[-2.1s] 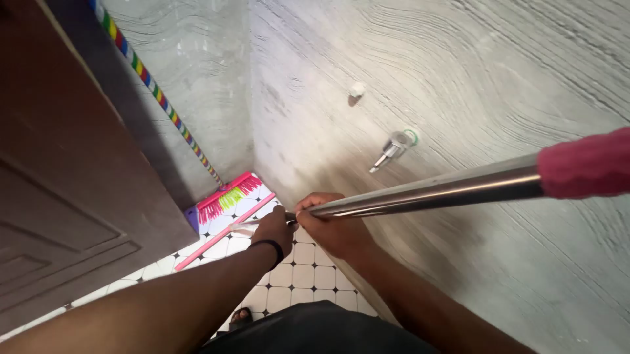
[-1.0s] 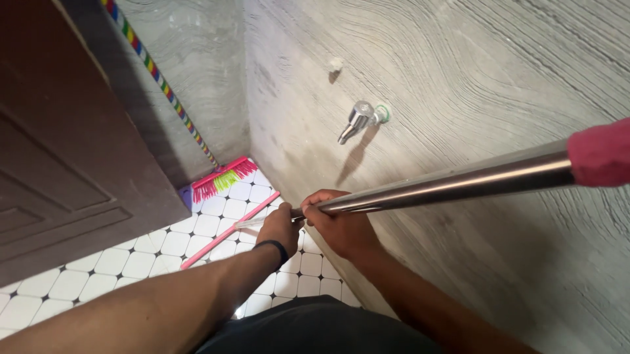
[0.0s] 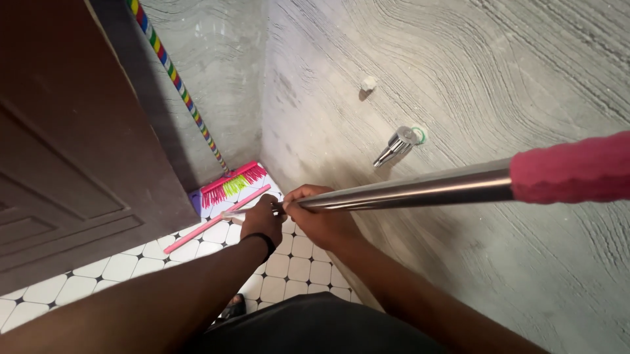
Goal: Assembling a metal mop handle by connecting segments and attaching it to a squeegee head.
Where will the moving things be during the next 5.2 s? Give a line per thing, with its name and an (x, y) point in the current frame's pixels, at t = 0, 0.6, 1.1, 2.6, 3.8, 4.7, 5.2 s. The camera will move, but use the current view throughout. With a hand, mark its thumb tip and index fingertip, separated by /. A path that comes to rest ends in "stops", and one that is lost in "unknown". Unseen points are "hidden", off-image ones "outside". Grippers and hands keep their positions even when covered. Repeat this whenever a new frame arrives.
pink floor squeegee with metal handle: (349, 200) (361, 200) (360, 206) (189, 289) (207, 265) outside outside
left hand: (281, 216)/(275, 204) (294, 221)/(287, 212) (299, 232)/(290, 221) (190, 330)/(154, 288) (180, 295)/(165, 280) (83, 343)/(86, 326) outside
right hand: (285, 206)/(284, 207) (297, 212)/(297, 212) (301, 227)/(302, 224) (91, 339)/(103, 325) outside/(92, 352) outside outside

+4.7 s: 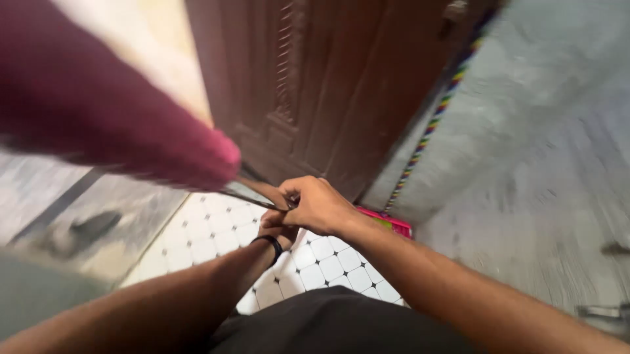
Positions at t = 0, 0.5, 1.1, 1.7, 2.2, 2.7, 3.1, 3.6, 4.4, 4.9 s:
pink floor squeegee with metal handle: (258, 194) (214, 261) (235, 283) (230, 271) (232, 269) (223, 232) (227, 211) (227, 188) (259, 221) (242, 231)
left hand: (296, 201)/(299, 196) (276, 245)/(265, 239) (279, 264)/(274, 246) (294, 253)/(282, 235) (282, 250)/(278, 242) (284, 227)/(277, 226) (289, 227)/(274, 206) (285, 203)/(277, 202) (294, 211)/(287, 208) (282, 212)/(275, 210)
right hand: (267, 222)/(281, 210) (293, 239)/(281, 222) (282, 268)/(277, 244) (282, 259)/(276, 234) (272, 261)/(270, 245) (268, 228)/(273, 228) (276, 211)/(273, 188) (271, 207)/(280, 201) (282, 209)/(285, 207) (274, 215)/(283, 218)

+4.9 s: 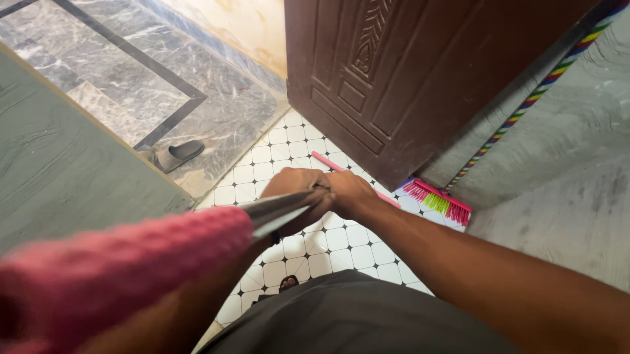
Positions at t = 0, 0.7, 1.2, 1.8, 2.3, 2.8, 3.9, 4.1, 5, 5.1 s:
pink floor squeegee with metal handle: (285, 207) (269, 179) (269, 166) (297, 227) (285, 228) (265, 199) (277, 191) (285, 175) (281, 180) (275, 177)
left hand: (333, 200)/(325, 195) (333, 184)/(314, 193) (329, 179)/(323, 181) (345, 211)/(340, 200) (339, 213)/(336, 205) (327, 196)/(324, 190) (344, 198)/(334, 194) (354, 193)/(340, 190) (337, 180)/(335, 180) (332, 178)/(332, 176)
right hand: (322, 196)/(330, 199) (303, 194)/(323, 199) (304, 184)/(315, 190) (335, 203)/(335, 200) (327, 205)/(325, 201) (311, 201)/(319, 199) (326, 202)/(335, 198) (333, 197)/(342, 198) (324, 178)/(335, 179) (324, 174)/(331, 177)

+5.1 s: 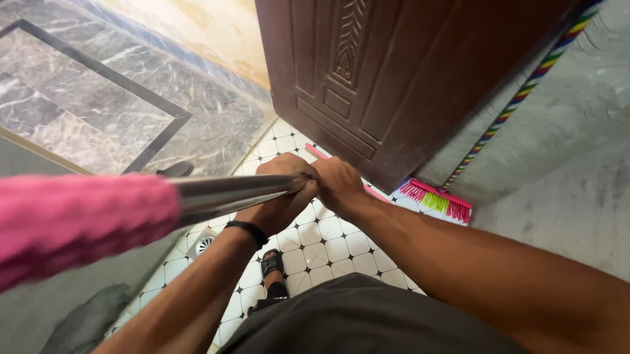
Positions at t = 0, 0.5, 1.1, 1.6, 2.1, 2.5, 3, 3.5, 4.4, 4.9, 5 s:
pink floor squeegee with metal handle: (256, 189) (243, 182) (247, 165) (248, 171) (247, 190) (232, 146) (236, 150) (247, 189) (231, 151) (232, 126) (232, 129)
left hand: (312, 186)/(313, 184) (299, 188)/(298, 187) (303, 175)/(299, 179) (301, 170)/(297, 169) (297, 176)/(291, 177) (294, 151)/(279, 165) (293, 158)/(289, 162) (299, 176)/(291, 177) (291, 158)/(283, 169) (285, 146)/(278, 155) (282, 147)/(276, 153)
right hand: (308, 182)/(317, 185) (299, 192)/(305, 187) (303, 184)/(310, 185) (287, 166)/(300, 170) (294, 184)/(300, 181) (292, 185)/(296, 176) (297, 173)/(298, 171) (291, 179)/(292, 172) (288, 177)/(300, 183) (281, 166)/(290, 168) (279, 168)/(290, 168)

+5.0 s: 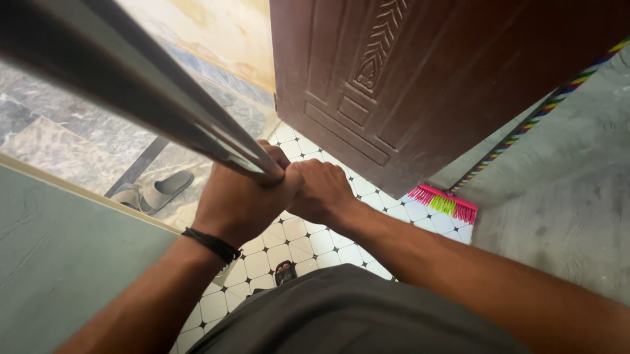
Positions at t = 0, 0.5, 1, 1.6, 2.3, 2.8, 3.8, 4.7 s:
pink floor squeegee with metal handle: (231, 146) (234, 124) (220, 149) (205, 158) (205, 118) (211, 112) (212, 130) (195, 123)
left hand: (291, 171)/(283, 177) (290, 156)/(279, 172) (289, 167)/(284, 161) (272, 166)/(262, 171) (264, 146)/(250, 154) (267, 137)/(257, 141) (273, 135)/(260, 148) (259, 131)/(251, 140)
right hand: (284, 189)/(296, 189) (279, 174)/(295, 177) (288, 175)/(291, 172) (274, 181)/(285, 181) (260, 183)/(273, 177) (261, 157)/(282, 164) (272, 149)/(284, 164) (258, 151)/(274, 155)

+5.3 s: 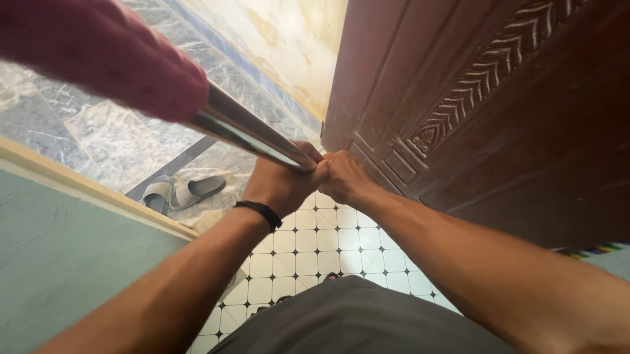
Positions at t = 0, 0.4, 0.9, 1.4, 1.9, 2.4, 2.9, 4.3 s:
pink floor squeegee with metal handle: (271, 146) (279, 159) (270, 158) (257, 164) (239, 160) (247, 147) (263, 139) (242, 178)
left hand: (327, 166)/(318, 168) (332, 177)/(318, 179) (322, 179)/(309, 178) (314, 184)/(303, 184) (299, 174)/(288, 180) (304, 167)/(295, 170) (320, 169)/(313, 169) (309, 178)/(305, 174)
right hand: (320, 182)/(323, 179) (315, 187)/(318, 184) (310, 186)/(313, 186) (300, 194)/(307, 192) (293, 188)/(301, 197) (298, 185)/(306, 193) (316, 187)/(317, 183) (303, 181)/(307, 184)

